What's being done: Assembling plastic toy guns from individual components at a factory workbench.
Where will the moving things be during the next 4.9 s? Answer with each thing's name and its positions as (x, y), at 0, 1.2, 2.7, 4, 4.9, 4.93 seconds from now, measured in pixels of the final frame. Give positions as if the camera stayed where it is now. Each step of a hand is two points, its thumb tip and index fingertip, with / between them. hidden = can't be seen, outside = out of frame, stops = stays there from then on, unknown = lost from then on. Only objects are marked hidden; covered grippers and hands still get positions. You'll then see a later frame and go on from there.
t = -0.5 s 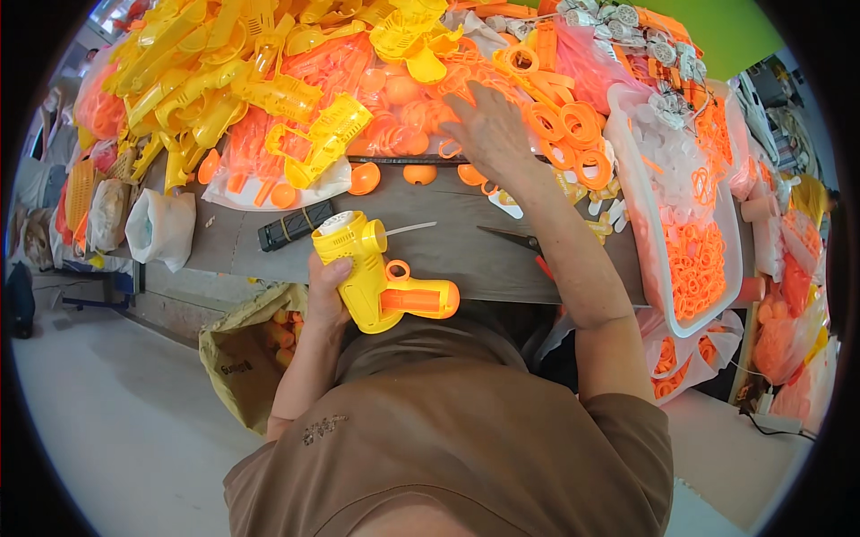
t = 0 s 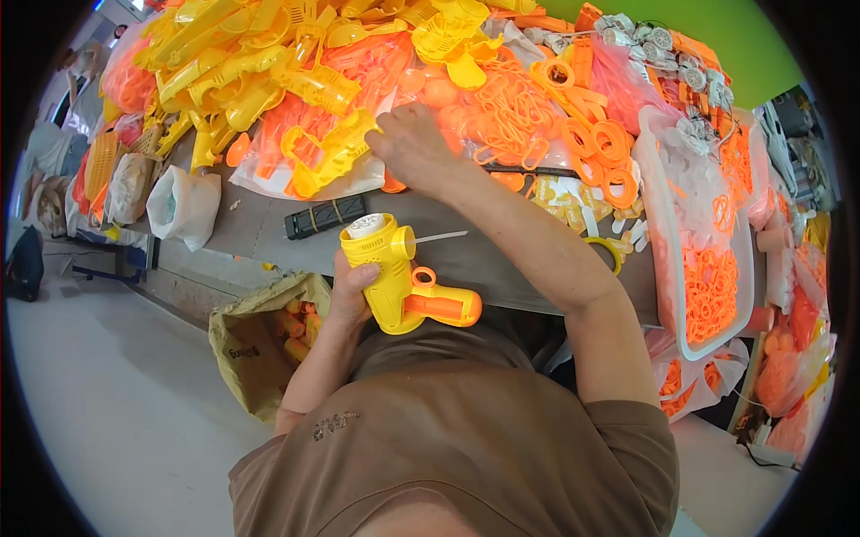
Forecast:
yellow and orange toy gun: (396, 279) (382, 269) (367, 276) (355, 271) (372, 275) (372, 276)
pink plastic bag: (621, 78) (621, 78) (621, 78) (598, 79) (606, 84) (605, 83)
yellow toy gun half shell: (332, 152) (298, 181) stops
left hand: (373, 268)/(388, 226) (349, 250)/(374, 216) (329, 255)/(358, 219) (321, 249)/(352, 211) (333, 252)/(364, 216) (333, 252)/(363, 216)
right hand: (380, 154)/(379, 142) (668, 116)/(665, 111) (656, 76)/(658, 70) (602, 84)/(595, 76) (607, 80)/(609, 74) (607, 78)/(608, 72)

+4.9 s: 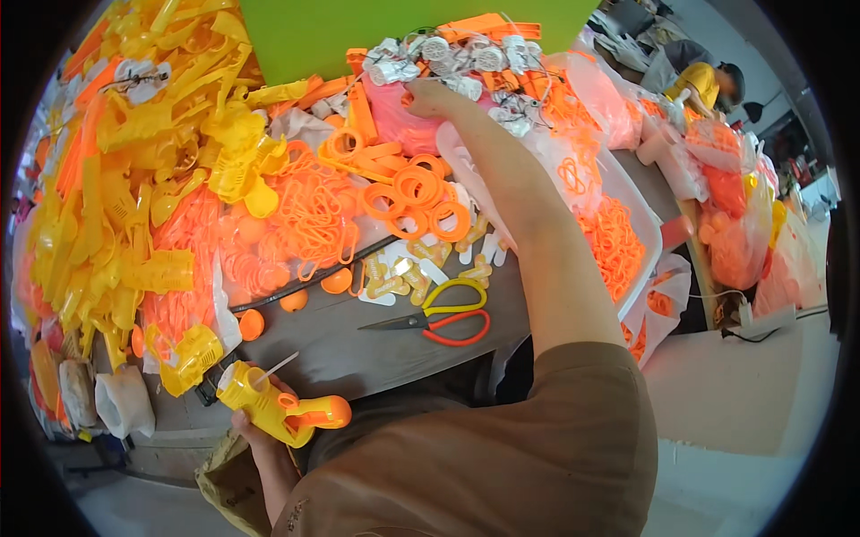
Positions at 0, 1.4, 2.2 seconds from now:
pink plastic bag: (400, 118) (415, 108) (412, 120)
right hand: (404, 109)/(406, 101) (431, 71)/(431, 57) (371, 57)/(379, 51)

